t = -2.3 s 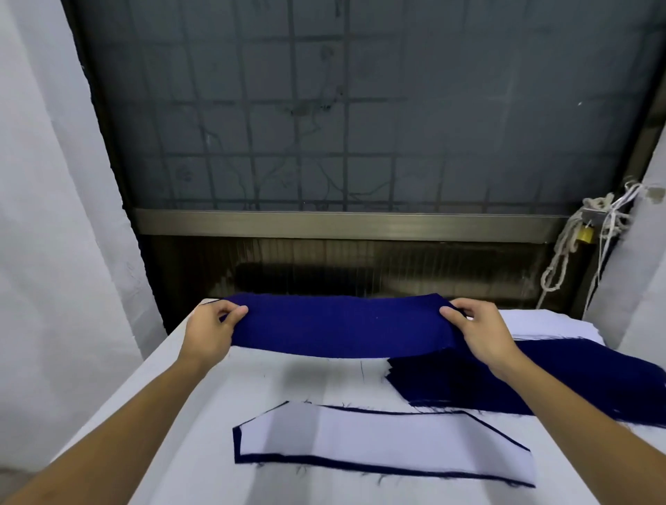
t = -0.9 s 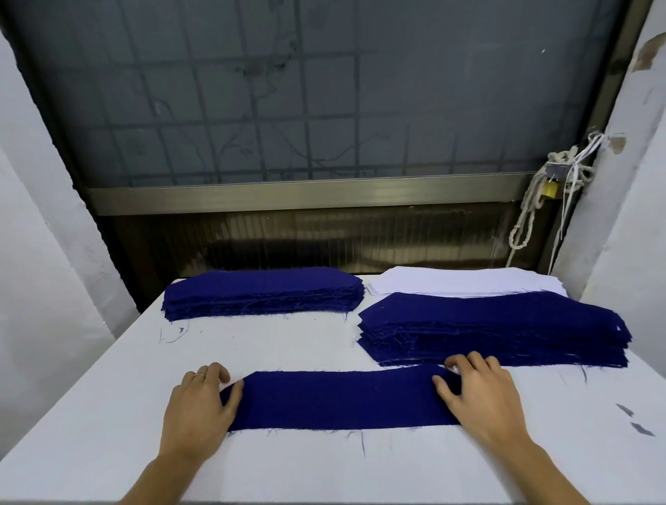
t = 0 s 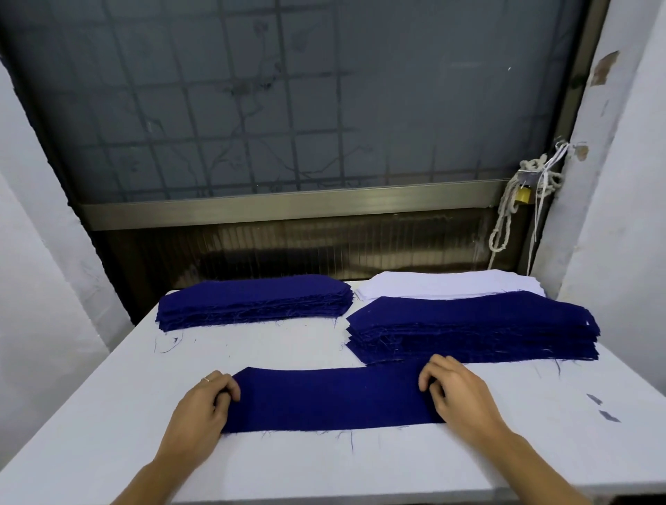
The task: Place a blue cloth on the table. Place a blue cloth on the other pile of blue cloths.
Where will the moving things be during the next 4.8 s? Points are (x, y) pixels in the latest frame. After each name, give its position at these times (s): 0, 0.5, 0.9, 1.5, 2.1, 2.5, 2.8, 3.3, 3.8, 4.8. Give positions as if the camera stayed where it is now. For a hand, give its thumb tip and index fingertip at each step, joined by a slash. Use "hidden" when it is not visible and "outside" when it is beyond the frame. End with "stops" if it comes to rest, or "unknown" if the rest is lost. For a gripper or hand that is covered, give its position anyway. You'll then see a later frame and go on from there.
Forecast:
blue cloth piece: (333, 398) (420, 300) (456, 306) (453, 312) stops
blue cloth piece: (255, 293) (255, 293) (255, 293) (255, 293) (255, 293) (255, 293) (268, 281) (271, 275) (282, 255) (336, 343)
left hand: (216, 397)/(236, 398) (321, 289)/(341, 297) (370, 301)/(383, 303) (361, 306)/(361, 297) (280, 280)/(277, 278) (269, 288)/(264, 291) (270, 288)/(271, 284) (284, 292)/(280, 261) (271, 272)/(260, 273) (217, 335)/(224, 357)
right hand: (444, 382)/(428, 388) (532, 290)/(508, 298) (553, 293)/(541, 299) (535, 290)/(525, 292) (380, 274)/(373, 276) (333, 276)/(328, 276) (307, 279)/(308, 264) (307, 273)/(304, 271) (334, 253)/(331, 252) (426, 313)/(421, 323)

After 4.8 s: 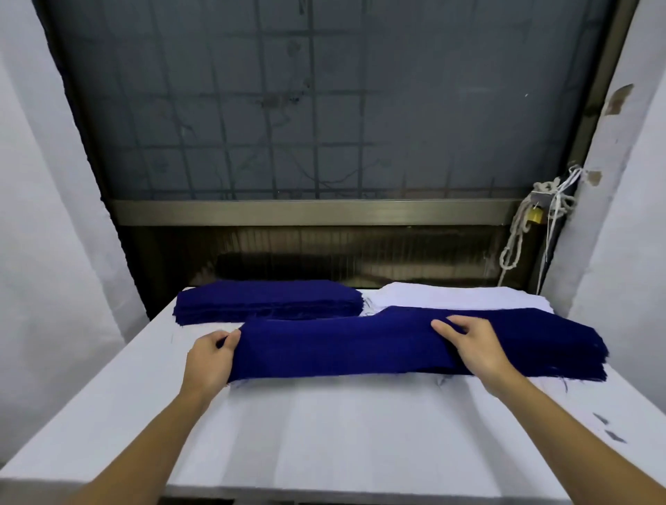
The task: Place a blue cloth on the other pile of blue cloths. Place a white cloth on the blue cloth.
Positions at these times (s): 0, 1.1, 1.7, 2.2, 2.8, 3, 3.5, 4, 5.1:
blue cloth piece: (349, 346) (353, 411) (347, 427) stops
white cloth piece: (458, 297) (458, 297) (458, 297) (458, 297) (464, 293) (464, 292) (442, 280) (375, 256) (344, 390)
left hand: (234, 332)/(239, 353) (238, 388)/(235, 395) (313, 302)/(309, 300) (382, 280)/(377, 283) (390, 283)/(382, 285) (390, 273)/(385, 279) (374, 248)/(374, 256) (297, 235)/(299, 244) (237, 368)/(239, 366)
right hand: (435, 323)/(430, 333) (458, 389)/(454, 391) (449, 300)/(449, 305) (419, 290)/(420, 291) (415, 290)/(416, 290) (415, 284)/(418, 276) (416, 275)/(421, 278) (425, 265)/(430, 270) (437, 379)/(434, 390)

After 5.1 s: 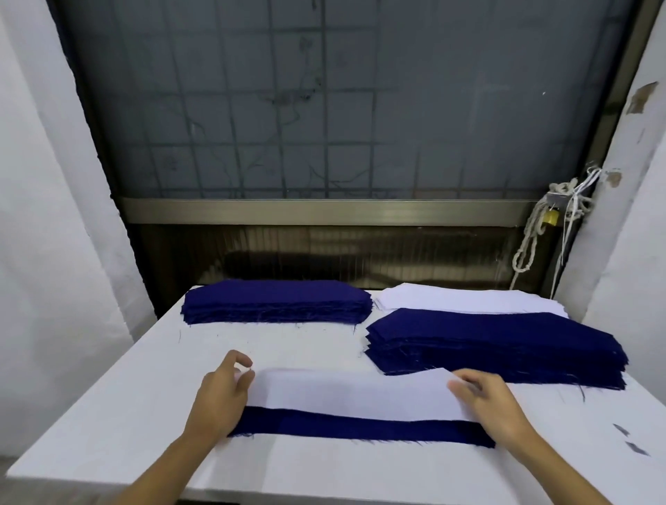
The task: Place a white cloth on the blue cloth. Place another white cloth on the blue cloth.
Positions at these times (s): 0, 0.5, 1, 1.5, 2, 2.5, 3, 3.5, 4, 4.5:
white cloth piece: (354, 394) (356, 408) (358, 408) (361, 409) (376, 399) hidden hidden hidden hidden hidden
white cloth piece: (470, 300) (470, 300) (470, 300) (470, 300) (470, 300) (470, 300) (479, 292) (477, 284) (437, 254) (394, 270)
left hand: (246, 369)/(248, 367) (240, 393)/(251, 394) (242, 398)/(252, 395) (245, 389)/(255, 379) (351, 287)/(352, 288) (396, 285)/(388, 285) (403, 284)/(395, 285) (412, 269)/(405, 271) (375, 234)/(375, 247) (298, 246)/(301, 255)
right hand: (449, 384)/(447, 396) (458, 398)/(452, 388) (471, 398)/(460, 390) (473, 381)/(465, 376) (447, 286)/(445, 287) (428, 295)/(432, 298) (426, 295)/(432, 297) (425, 277)/(430, 260) (448, 266)/(454, 273) (446, 280)/(445, 284)

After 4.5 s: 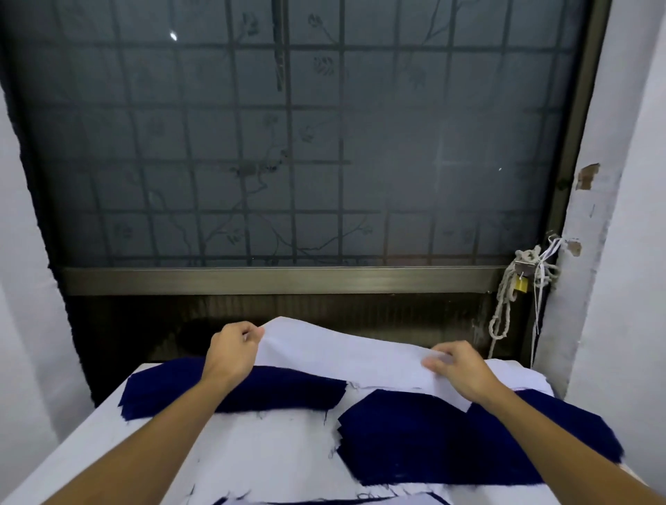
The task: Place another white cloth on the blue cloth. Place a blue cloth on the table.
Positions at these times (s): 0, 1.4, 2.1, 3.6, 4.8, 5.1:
white cloth piece: (364, 359) outside outside hidden hidden outside
blue cloth piece: (229, 381) (229, 381) (229, 381) (248, 375) (249, 353) (275, 371)
left hand: (258, 328)/(262, 337) outside outside (231, 381)/(227, 382) (219, 345)/(213, 345) (193, 359)/(183, 366)
right hand: (422, 362)/(422, 366) outside/(434, 499) (426, 497)/(418, 501) (303, 366)/(306, 351) (303, 347)/(305, 347) (360, 348)/(363, 358)

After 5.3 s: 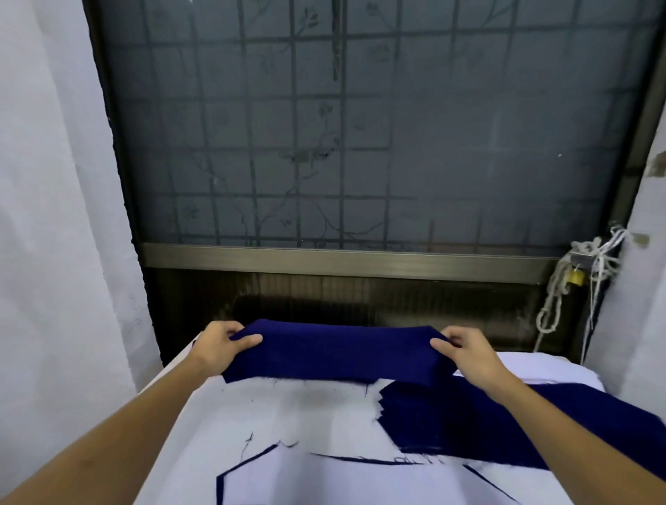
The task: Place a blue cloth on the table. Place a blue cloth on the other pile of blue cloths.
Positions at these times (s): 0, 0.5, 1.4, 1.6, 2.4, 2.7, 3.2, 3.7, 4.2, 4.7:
blue cloth piece: (341, 352) (358, 358) (370, 485) (364, 484) (364, 488) (370, 482) (473, 384) (487, 402) (484, 402) (497, 422)
left hand: (257, 335)/(254, 339) (251, 334)/(256, 341) (258, 453)/(247, 467) (257, 455)/(245, 462) (241, 476)/(266, 454) (258, 455)/(281, 451) (379, 359)/(390, 355) (394, 380)/(404, 379) (398, 382)/(403, 378) (388, 353)/(386, 354)
right hand: (435, 339)/(430, 348) (469, 349)/(457, 359) (479, 472)/(481, 466) (470, 477)/(481, 467) (495, 504)/(475, 493) (512, 481)/(491, 482) (609, 384)/(587, 381) (633, 407)/(604, 403) (628, 412)/(607, 404) (549, 374)/(540, 368)

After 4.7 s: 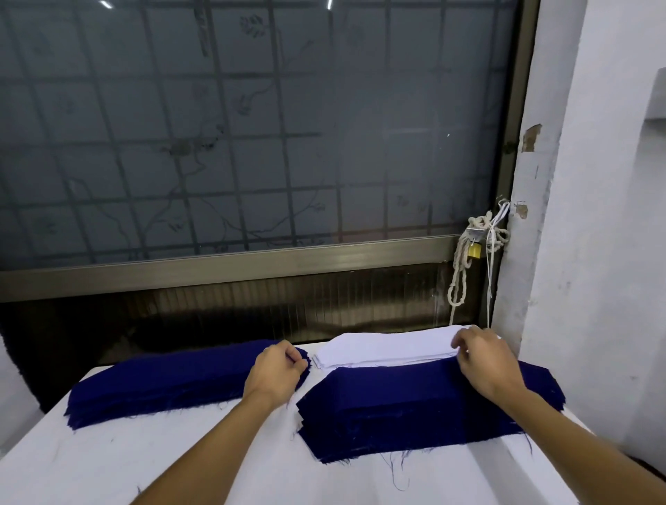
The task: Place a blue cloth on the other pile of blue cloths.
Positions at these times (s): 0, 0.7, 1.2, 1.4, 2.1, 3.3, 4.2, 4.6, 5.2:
blue cloth piece: (182, 373) (182, 373) (203, 364) (207, 363) (203, 359) (264, 387) outside outside outside
left hand: (300, 357)/(298, 358) (195, 359)/(194, 353) (196, 362)/(196, 361) (198, 362)/(204, 362) (196, 366)/(192, 346) (127, 378)/(136, 378) outside (168, 501)/(158, 496) (308, 335)/(304, 340)
right hand: (454, 347)/(446, 343) (282, 344)/(281, 345) (246, 350)/(246, 329) (234, 353)/(229, 337) (227, 351)/(227, 346) (359, 357)/(348, 369) (403, 484)/(404, 486) (408, 462)/(405, 460) (390, 339)/(388, 342)

